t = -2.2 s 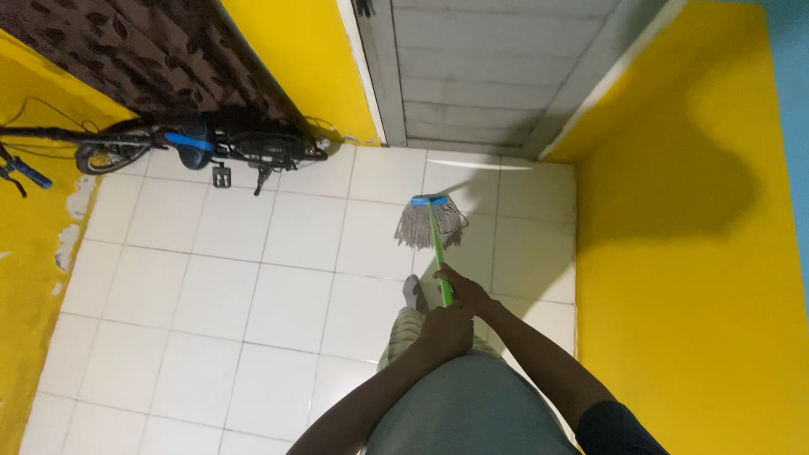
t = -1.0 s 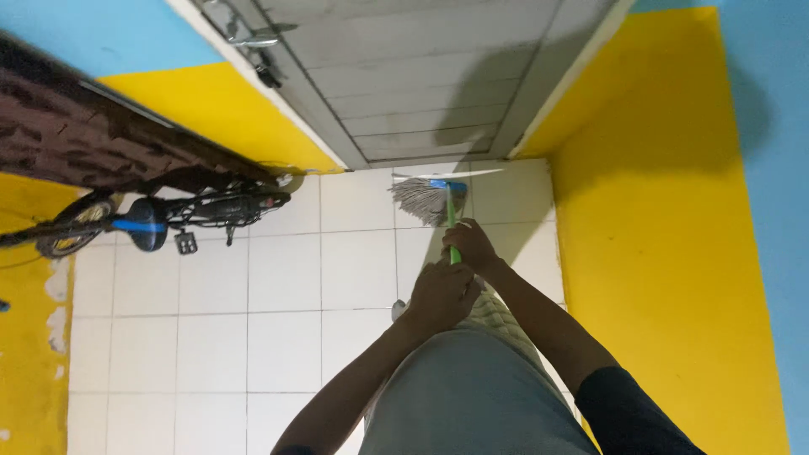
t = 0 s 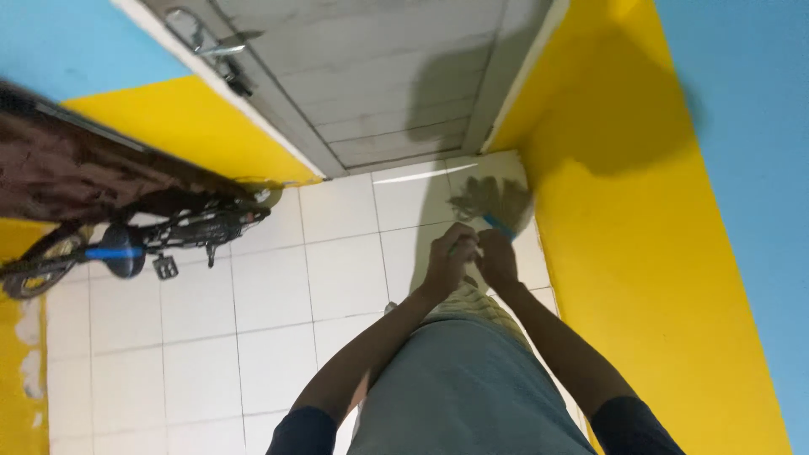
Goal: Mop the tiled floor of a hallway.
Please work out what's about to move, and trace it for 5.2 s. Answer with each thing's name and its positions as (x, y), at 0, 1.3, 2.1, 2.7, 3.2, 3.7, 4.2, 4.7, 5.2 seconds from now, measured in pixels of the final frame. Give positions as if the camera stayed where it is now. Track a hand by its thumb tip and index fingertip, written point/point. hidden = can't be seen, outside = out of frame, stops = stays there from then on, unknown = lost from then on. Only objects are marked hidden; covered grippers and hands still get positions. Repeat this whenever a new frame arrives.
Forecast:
string mop with green handle and blue clamp: (497, 222) (311, 290) (537, 250) (475, 299) (322, 330) (353, 336) (493, 292) (562, 327) (473, 360)
left hand: (469, 241)/(475, 245) (378, 340)/(378, 340) (525, 349)/(520, 348) (449, 361)/(445, 369) (386, 400)/(395, 399) (408, 410)/(410, 407) (524, 380)/(512, 385) (520, 389)/(513, 404) (464, 442)/(458, 454)
right hand: (473, 255)/(476, 242) (347, 320)/(358, 319) (502, 302)/(509, 297) (436, 332)/(441, 320) (346, 379)/(355, 374) (384, 369)/(396, 362) (482, 331)/(493, 331) (502, 349)/(512, 347) (439, 385)/(450, 387)

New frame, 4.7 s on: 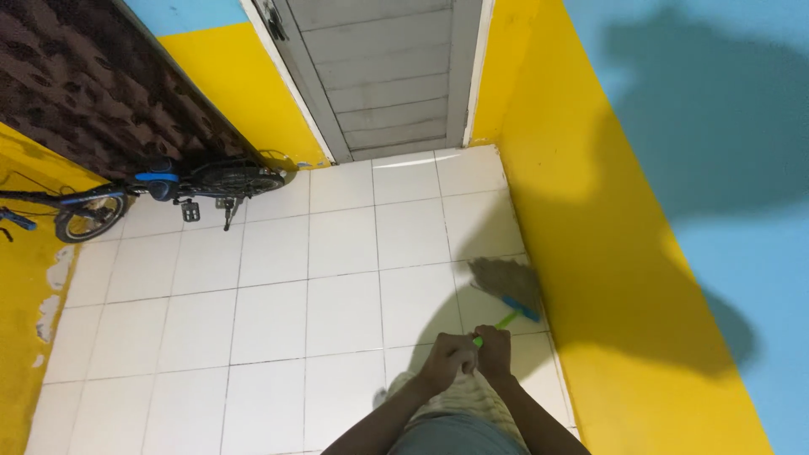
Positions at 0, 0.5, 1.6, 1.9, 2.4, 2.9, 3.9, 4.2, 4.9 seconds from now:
string mop with green handle and blue clamp: (518, 308) (435, 336) (436, 371) (526, 359) (560, 414) outside outside outside outside
left hand: (470, 352)/(463, 367) (414, 401)/(407, 414) (463, 454)/(459, 453) outside outside outside outside outside outside
right hand: (468, 339)/(477, 337) (406, 372)/(416, 375) (436, 410)/(448, 403) (498, 405)/(506, 406) (497, 450)/(510, 451) outside outside outside outside

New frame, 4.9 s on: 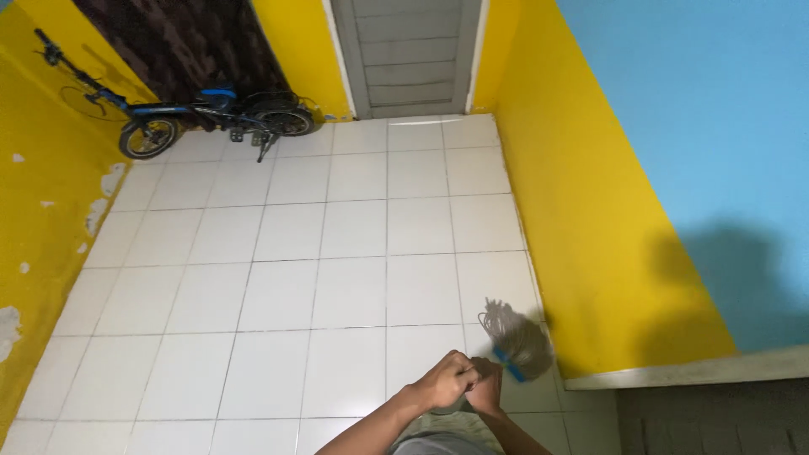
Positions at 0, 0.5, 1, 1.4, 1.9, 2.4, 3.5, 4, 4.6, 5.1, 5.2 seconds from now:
string mop with green handle and blue clamp: (508, 361) (353, 367) (342, 400) (475, 383) (542, 396) outside outside outside outside outside outside
left hand: (477, 375)/(464, 388) (369, 436)/(374, 439) (376, 432)/(384, 433) (491, 444)/(487, 446) outside outside outside outside outside outside outside
right hand: (460, 369)/(471, 375) (353, 400)/(373, 401) (376, 396)/(378, 406) (458, 414)/(473, 413) (486, 429)/(496, 442) outside outside outside outside outside outside

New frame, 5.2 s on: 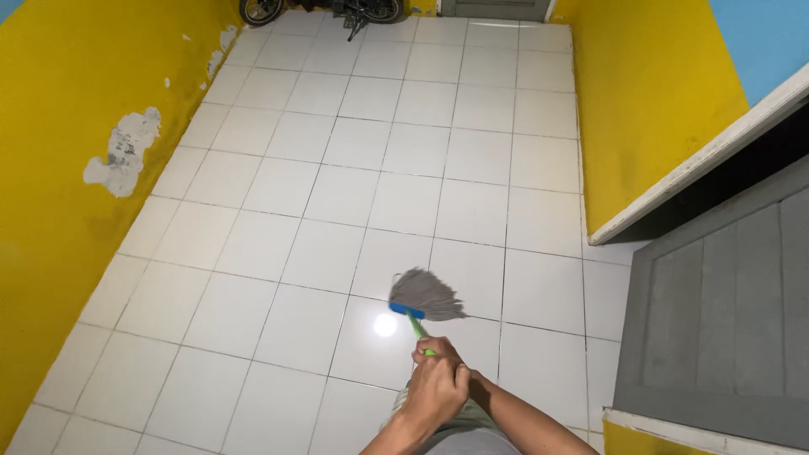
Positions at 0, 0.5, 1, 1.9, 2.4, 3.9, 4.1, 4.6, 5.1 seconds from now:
string mop with green handle and blue clamp: (408, 311) (454, 364) (609, 360) (497, 399) (415, 436) outside outside outside outside
left hand: (463, 367)/(455, 382) (518, 373)/(517, 386) outside outside outside outside outside outside outside
right hand: (413, 356)/(427, 360) (463, 364)/(471, 371) (561, 395)/(571, 407) (472, 438)/(478, 436) outside outside outside outside outside

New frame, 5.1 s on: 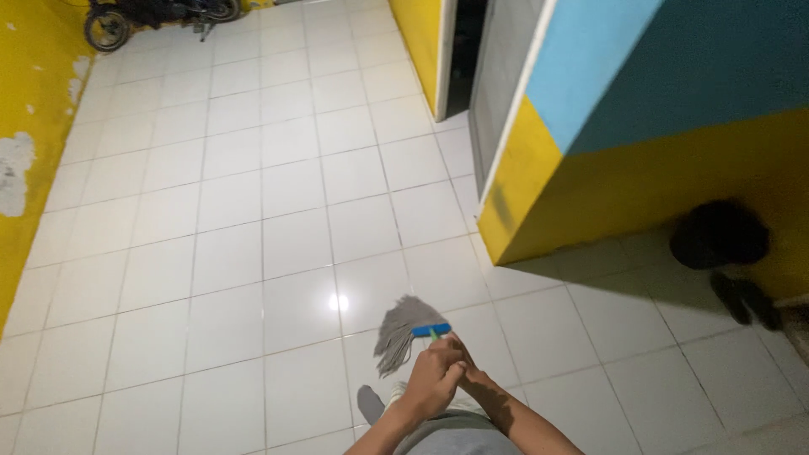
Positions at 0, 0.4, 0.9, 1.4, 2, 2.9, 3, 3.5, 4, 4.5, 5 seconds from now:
string mop with green handle and blue clamp: (430, 330) (530, 311) (535, 346) (390, 359) (330, 404) (551, 325) (560, 328) (522, 346) (496, 340) (534, 315) (571, 292)
left hand: (462, 368)/(463, 369) (532, 404)/(532, 401) (485, 392)/(476, 409) (390, 428)/(387, 432) (339, 432)/(345, 436) (548, 421)/(553, 418) (542, 416)/(543, 416) (502, 403)/(493, 409) (496, 418)/(498, 416) (531, 396)/(531, 394) (567, 357)/(562, 360)
right hand: (430, 357)/(438, 356) (500, 358)/(507, 356) (477, 368)/(487, 381) (373, 395)/(384, 400) (344, 424)/(354, 422) (517, 367)/(532, 377) (517, 369)/(533, 378) (478, 373)/(488, 378) (474, 365)/(485, 367) (499, 354)/(507, 352) (531, 330)/(537, 328)

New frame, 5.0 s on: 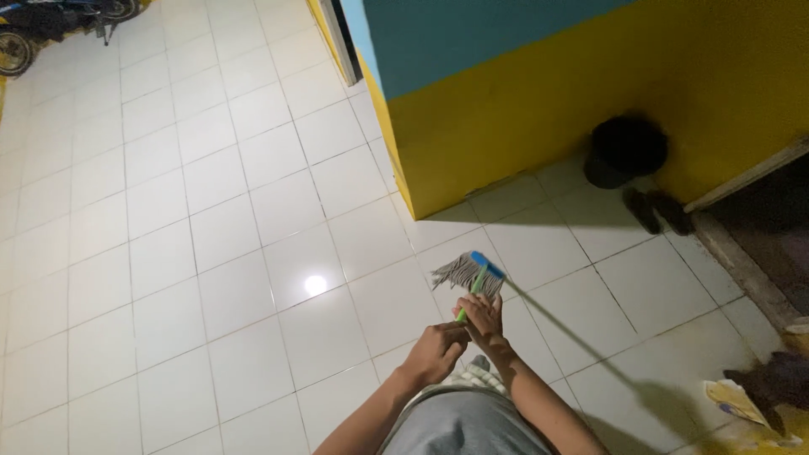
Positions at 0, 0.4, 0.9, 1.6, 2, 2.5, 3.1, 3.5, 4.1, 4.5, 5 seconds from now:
string mop with green handle and blue clamp: (482, 270) (491, 241) (448, 201) (320, 84) (291, 51) (303, 47) (302, 46) (304, 63) (404, 124) (511, 196) (510, 255)
left hand: (460, 345)/(461, 347) (463, 323)/(464, 328) (430, 266)/(436, 260) (328, 137)/(330, 131) (308, 60)/(309, 58) (296, 64)/(294, 68) (276, 45)/(284, 52) (307, 89)/(308, 99) (396, 148)/(392, 159) (469, 225)/(471, 230) (453, 180)/(450, 202)
right hand: (454, 310)/(460, 307) (468, 303)/(465, 292) (435, 252)/(432, 245) (323, 130)/(325, 123) (311, 90)/(313, 86) (306, 88)/(309, 80) (298, 106)/(296, 94) (312, 116)/(313, 118) (389, 170)/(394, 161) (471, 228)/(474, 235) (462, 255)/(464, 245)

